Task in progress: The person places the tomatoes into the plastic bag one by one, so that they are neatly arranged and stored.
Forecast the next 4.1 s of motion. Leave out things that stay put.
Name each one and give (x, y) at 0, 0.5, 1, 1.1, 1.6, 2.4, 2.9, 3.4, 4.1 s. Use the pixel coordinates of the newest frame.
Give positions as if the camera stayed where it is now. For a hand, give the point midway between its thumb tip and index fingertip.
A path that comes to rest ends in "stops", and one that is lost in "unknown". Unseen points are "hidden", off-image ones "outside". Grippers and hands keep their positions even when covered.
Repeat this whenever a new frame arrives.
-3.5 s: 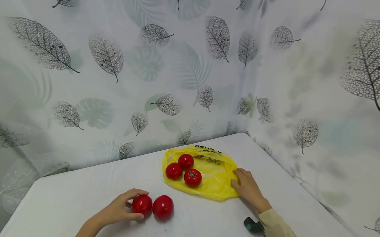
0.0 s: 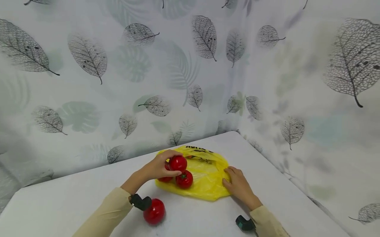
red tomato: (178, 164) (184, 162) (190, 161) (190, 161) (194, 164) (197, 168) stops
left hand: (183, 165) (189, 162) (195, 161) (196, 161) (200, 164) (203, 169) stops

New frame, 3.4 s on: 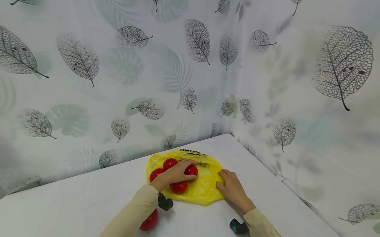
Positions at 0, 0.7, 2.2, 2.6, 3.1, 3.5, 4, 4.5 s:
left hand: (197, 171) (197, 170) (192, 181) (184, 188) (171, 198) (164, 205) (160, 216) (155, 215)

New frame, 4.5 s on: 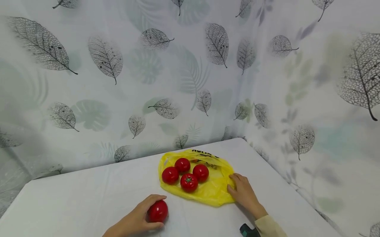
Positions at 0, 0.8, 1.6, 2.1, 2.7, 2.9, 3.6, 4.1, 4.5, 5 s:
red tomato: (157, 211) (161, 209) (173, 202) (186, 195) (202, 189) (205, 188) (212, 184) (216, 184) stops
left hand: (167, 211) (168, 209) (181, 201) (193, 195) (209, 191) (212, 189) (218, 184) (222, 184) stops

